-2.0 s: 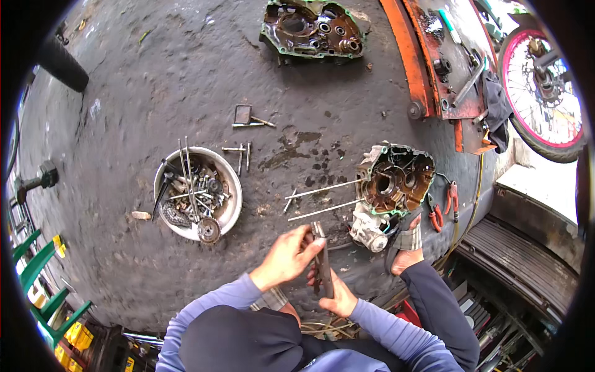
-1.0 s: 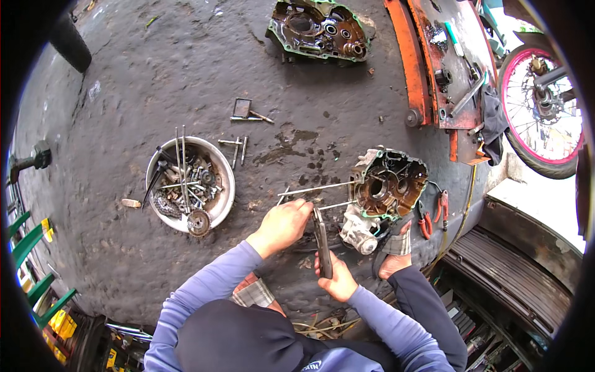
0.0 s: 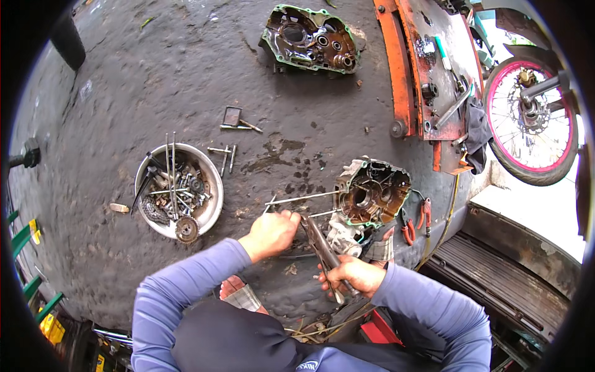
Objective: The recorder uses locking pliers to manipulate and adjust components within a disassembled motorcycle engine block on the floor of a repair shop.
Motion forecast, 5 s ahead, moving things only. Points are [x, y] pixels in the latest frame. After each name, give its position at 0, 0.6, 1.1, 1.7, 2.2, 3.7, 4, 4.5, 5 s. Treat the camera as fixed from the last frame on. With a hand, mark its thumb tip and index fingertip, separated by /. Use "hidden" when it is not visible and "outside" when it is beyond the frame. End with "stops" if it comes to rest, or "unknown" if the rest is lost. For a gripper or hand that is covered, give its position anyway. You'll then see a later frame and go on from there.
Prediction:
metal locking pliers: [323, 253] [307, 249] [322, 252] [318, 256] [322, 252] [324, 251] [315, 248] [316, 246] [320, 248]
left hand: [291, 226]/[291, 221] [295, 226]/[293, 225] [295, 225]/[287, 224] [289, 227]/[291, 219] [291, 225]/[285, 223] [272, 222]/[269, 228] [278, 221]/[276, 229] [279, 215]/[279, 233] [273, 219]/[270, 214]
right hand: [326, 278]/[322, 273] [308, 283]/[304, 258] [324, 282]/[319, 275] [317, 286]/[316, 276] [321, 282]/[316, 273] [331, 285]/[320, 270] [313, 283]/[307, 259] [315, 282]/[309, 257] [321, 282]/[315, 265]

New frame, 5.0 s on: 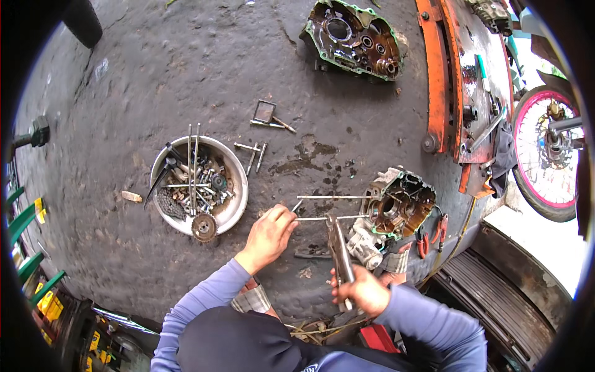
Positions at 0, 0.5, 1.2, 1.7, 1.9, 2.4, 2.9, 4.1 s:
metal locking pliers: [340, 257] [333, 250] [335, 254] [331, 264] [327, 267] [327, 266] [327, 266] [336, 258]
right hand: [337, 292]/[332, 273] [328, 287]/[325, 266] [335, 294]/[325, 265] [332, 306]/[322, 279] [333, 303]/[326, 277] [340, 296]/[346, 266] [330, 300]/[328, 271] [331, 288]/[327, 273]

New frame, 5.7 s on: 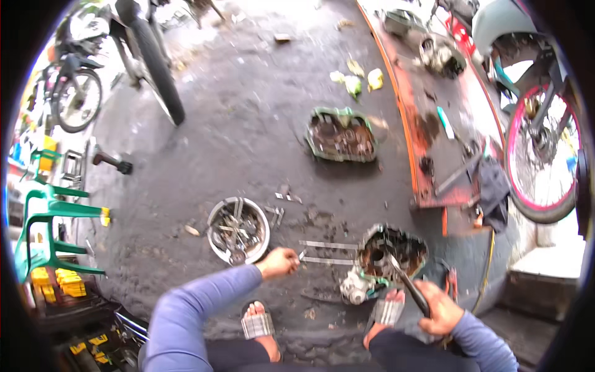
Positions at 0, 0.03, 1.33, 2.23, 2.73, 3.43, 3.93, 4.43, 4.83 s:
metal locking pliers: [410, 286] [410, 284] [416, 275] [416, 281] [416, 287] [321, 292] [319, 295] [326, 291] [327, 290]
left hand: [298, 265]/[297, 266] [300, 264]/[299, 265] [301, 256]/[301, 262] [300, 256]/[297, 265] [297, 257]/[296, 266] [295, 262]/[292, 261] [313, 271]/[317, 261] [320, 271]/[321, 261] [321, 269]/[322, 259]
right hand: [420, 319]/[413, 283] [421, 318]/[416, 283] [427, 300]/[418, 274] [430, 310]/[422, 285] [429, 315]/[419, 291] [314, 319]/[317, 305] [309, 321]/[316, 298] [318, 317]/[320, 297] [317, 314]/[321, 295]

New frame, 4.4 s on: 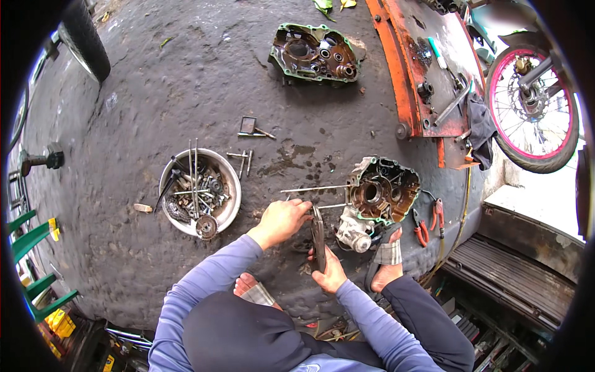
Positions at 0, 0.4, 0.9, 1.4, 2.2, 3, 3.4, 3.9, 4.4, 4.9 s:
metal locking pliers: [319, 240] [319, 238] [327, 245] [321, 239] [319, 238] [320, 241] [318, 240] [325, 241] [324, 240] [331, 242]
left hand: [310, 218]/[309, 206] [311, 216]/[309, 204] [289, 216]/[285, 211] [314, 229]/[314, 204] [313, 228]/[314, 202] [318, 233]/[313, 204] [318, 231]/[312, 204] [320, 232]/[317, 206] [310, 221]/[308, 214] [289, 222]/[287, 217]
right hand: [317, 272]/[313, 248] [314, 268]/[314, 244] [326, 271]/[322, 256] [324, 267]/[322, 263] [314, 268]/[313, 258] [317, 275]/[313, 252] [312, 272]/[310, 254] [320, 272]/[318, 258] [318, 270]/[316, 254] [332, 271]/[331, 269]

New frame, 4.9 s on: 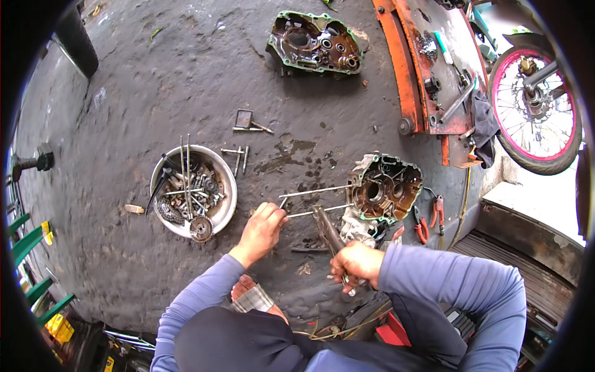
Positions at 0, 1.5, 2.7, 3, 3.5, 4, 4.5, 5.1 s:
metal locking pliers: [333, 243] [321, 254] [324, 243] [326, 245] [321, 240] [321, 239] [320, 240] [327, 247]
right hand: [334, 273]/[332, 270] [321, 288]/[316, 271] [319, 275]/[317, 260] [326, 281]/[322, 265] [317, 269]/[313, 251] [317, 268]/[315, 257] [317, 268]/[312, 252] [335, 276]/[327, 265]

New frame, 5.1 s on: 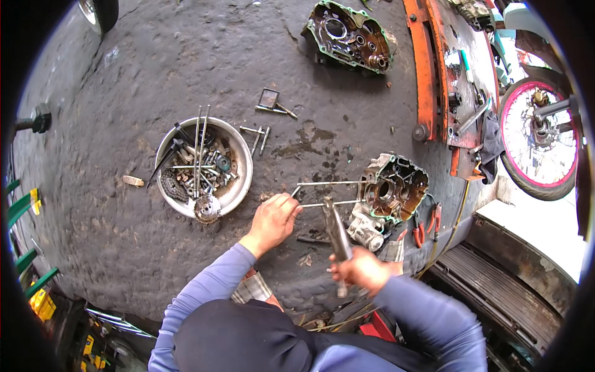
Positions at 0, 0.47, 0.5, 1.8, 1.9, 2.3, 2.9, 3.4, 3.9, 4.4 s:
metal locking pliers: [338, 240] [349, 222] [348, 219] [313, 277] stops
left hand: [303, 209]/[299, 206] [303, 201]/[298, 208] [303, 201]/[297, 208] [299, 194]/[292, 209] [299, 194]/[294, 209] [297, 200]/[296, 198] [294, 198]/[295, 207] [293, 198]/[294, 209] [283, 193]/[282, 206] [288, 197]/[285, 202]
right hand: [343, 269]/[334, 258] [369, 236]/[354, 238] [366, 246]/[349, 240] [330, 196]/[323, 196] [331, 197]/[322, 197] [305, 207]/[304, 196] [301, 201]/[297, 196] [303, 207]/[299, 200] [291, 201]/[290, 198] [295, 204]/[293, 194]

